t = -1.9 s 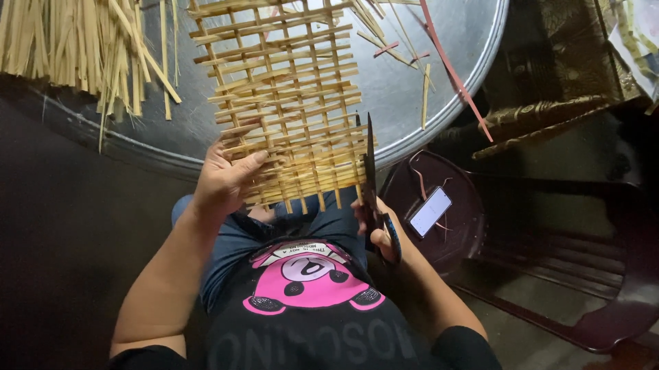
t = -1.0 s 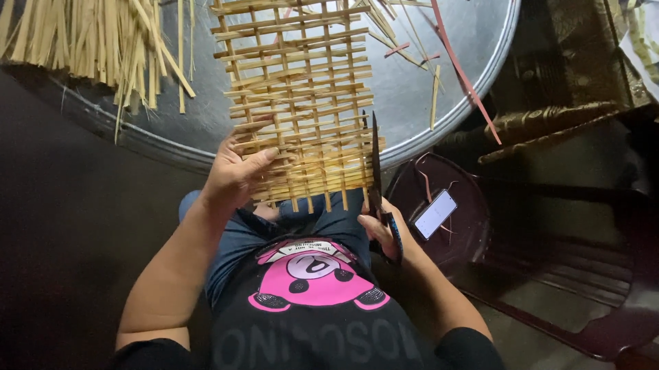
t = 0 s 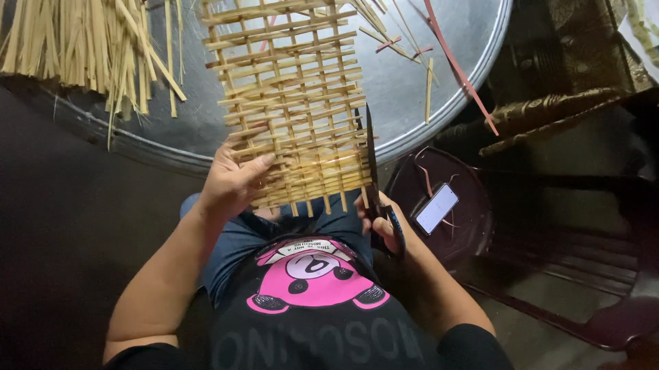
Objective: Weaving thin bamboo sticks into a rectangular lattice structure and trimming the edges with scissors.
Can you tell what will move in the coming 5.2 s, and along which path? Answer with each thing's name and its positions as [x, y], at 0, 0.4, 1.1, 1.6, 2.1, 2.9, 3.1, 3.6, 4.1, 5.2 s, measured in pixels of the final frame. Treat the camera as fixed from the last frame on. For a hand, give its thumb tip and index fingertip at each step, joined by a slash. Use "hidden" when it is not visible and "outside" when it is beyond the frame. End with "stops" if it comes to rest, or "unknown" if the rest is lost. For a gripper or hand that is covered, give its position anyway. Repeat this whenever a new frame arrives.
woven bamboo lattice: [290, 103] [290, 109] [306, 115] [302, 116] [315, 119] [315, 121] [311, 121] [315, 125] [316, 128] [324, 131]
black scissors: [375, 190] [374, 194] [386, 193] [379, 188] [386, 181] [386, 182] [383, 179] [392, 182] [390, 181] [394, 173]
left hand: [277, 155]/[273, 130] [276, 162]/[270, 137] [287, 169]/[282, 147] [288, 166]/[283, 141] [287, 173]/[283, 152] [292, 180]/[291, 159] [291, 178]/[288, 153] [293, 189]/[290, 165] [299, 193]/[296, 170] [308, 203]/[307, 182]
right hand: [369, 223]/[356, 205] [355, 212]/[365, 223] [364, 223]/[359, 213] [360, 216]/[363, 218] [360, 226]/[359, 197] [358, 215]/[361, 208] [364, 220]/[362, 192] [410, 228]/[380, 192] [389, 208]/[374, 231] [382, 194]/[362, 182]

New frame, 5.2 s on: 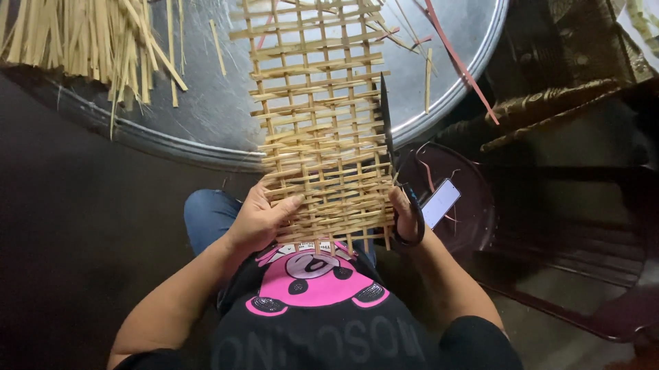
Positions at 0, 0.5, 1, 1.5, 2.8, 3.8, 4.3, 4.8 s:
woven bamboo lattice: [320, 121] [324, 125] [324, 125] [329, 129] [340, 143] [185, 72] [169, 68] [166, 66]
black scissors: [392, 164] [399, 158] [398, 155] [400, 144] [406, 117] [374, 67] stops
left hand: [305, 194]/[305, 173] [305, 203]/[304, 180] [310, 206]/[310, 181] [310, 211]/[310, 186] [319, 219]/[319, 196] [286, 138]/[277, 121] [279, 134]/[266, 114] [279, 144]/[260, 114]
right hand: [381, 186]/[360, 175] [427, 187]/[352, 178] [384, 169]/[357, 164] [402, 174]/[364, 154] [397, 127]/[392, 132] [338, 114]/[335, 113] [347, 103]/[344, 110] [367, 85]/[366, 87]

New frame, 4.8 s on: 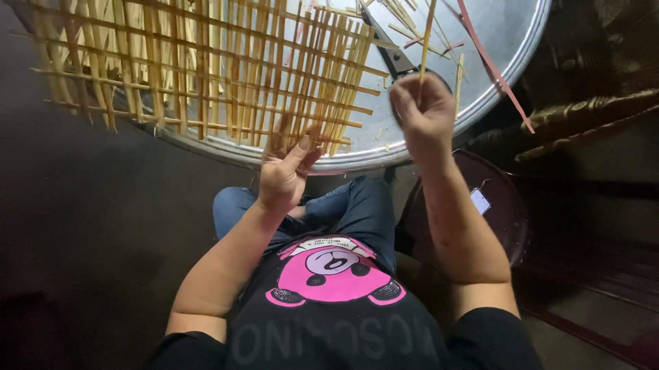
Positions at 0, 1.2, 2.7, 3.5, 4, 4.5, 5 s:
woven bamboo lattice: [211, 67] [226, 72] [239, 77] [317, 93] [349, 128] [331, 101] [319, 100]
short bamboo strip: [426, 39] [380, 32] hidden hidden hidden hidden hidden
left hand: [307, 143]/[291, 113] [315, 154]/[317, 143] [296, 141]/[296, 119] [350, 246]/[365, 206] [325, 78]/[305, 27] [270, 8]/[265, 0] outside
right hand: [395, 88]/[394, 90] [407, 83]/[405, 92] [390, 65]/[393, 56] [435, 68]/[431, 68] [398, 52]/[398, 48] [369, 19]/[370, 11] [353, 23]/[354, 22]

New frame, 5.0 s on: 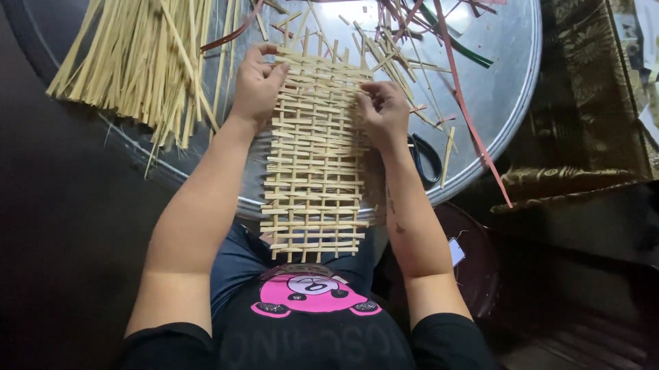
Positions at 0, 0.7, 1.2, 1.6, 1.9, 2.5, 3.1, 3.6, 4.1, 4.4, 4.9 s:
woven bamboo lattice: [317, 154] [315, 142] [320, 172] [321, 172] [325, 178] [354, 167] [464, 64] [444, 64] stops
thin bamboo sliver: hidden hidden hidden hidden hidden hidden hidden [283, 82] [316, 127] [346, 81] [346, 26]
left hand: [288, 62]/[282, 54] [274, 54]/[268, 43] [302, 84]/[290, 58] [310, 97]/[299, 77] [294, 85]/[294, 77] [260, 57]/[254, 45] [235, 67]/[234, 45] [284, 71]/[286, 58] [321, 127]/[325, 120] [287, 74]/[289, 68] [214, 48]/[214, 59]
right hand: [359, 93]/[360, 92] [372, 88]/[374, 85] [360, 93]/[367, 87] [377, 94]/[386, 85] [379, 199]/[392, 184] [410, 235]/[409, 226] [500, 121]/[503, 110] [482, 104]/[486, 100] [317, 74]/[322, 64] [341, 77]/[346, 48] [353, 58]/[352, 49]

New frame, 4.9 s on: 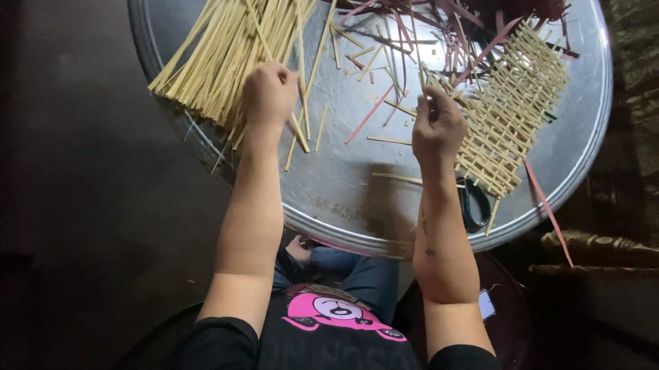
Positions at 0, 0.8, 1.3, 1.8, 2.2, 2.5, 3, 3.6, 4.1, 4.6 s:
thin bamboo sliver: [420, 67] [390, 46] [391, 48] [394, 55] [397, 61] [397, 63] hidden hidden hidden hidden
long bamboo strip: hidden hidden hidden hidden hidden [247, 66] [289, 120] [338, 75] [317, 72] [310, 75]
left hand: [293, 70]/[290, 80] [207, 79]/[179, 82] [210, 88]/[211, 96] [243, 99]/[224, 103] [223, 96]/[215, 114] [230, 84]/[238, 92] [291, 183]/[288, 173] [331, 166]/[329, 153] [324, 165]/[322, 151] [320, 163]/[319, 151]
right hand: [422, 97]/[422, 88] [409, 100]/[411, 86] [408, 99]/[411, 89] [409, 101]/[411, 89] [410, 100]/[412, 89] [409, 100]/[412, 89] [385, 107]/[397, 92] [357, 135]/[346, 131] [359, 131]/[342, 130] [358, 129]/[355, 102]

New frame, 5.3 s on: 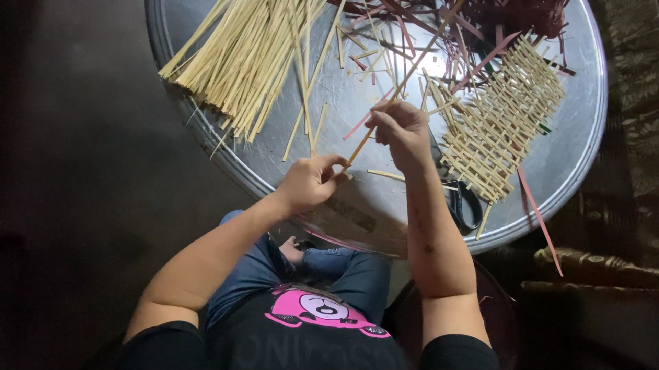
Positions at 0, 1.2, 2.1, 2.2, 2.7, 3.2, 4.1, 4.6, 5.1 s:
long bamboo strip: [402, 87] [359, 141] [339, 143] [339, 140] [339, 143] [338, 147] [326, 163] stops
long flexible bamboo strip: hidden hidden hidden hidden [381, 35] [367, 34] [355, 70] [359, 73] [387, 71]
left hand: [344, 173]/[347, 163] [379, 96]/[381, 89] [377, 93]/[387, 79] [375, 90]/[385, 77] [383, 102]/[397, 82] [382, 91]/[391, 83] [377, 85]/[386, 77] [373, 74]/[372, 71] [376, 81]/[381, 76]
right hand: [373, 112]/[371, 107] [418, 107]/[421, 99] [447, 99]/[445, 97] [439, 107]/[435, 105] [434, 106]/[430, 99] [427, 106]/[424, 102] [419, 108]/[417, 106] [439, 94]/[439, 91] [474, 95]/[477, 87]

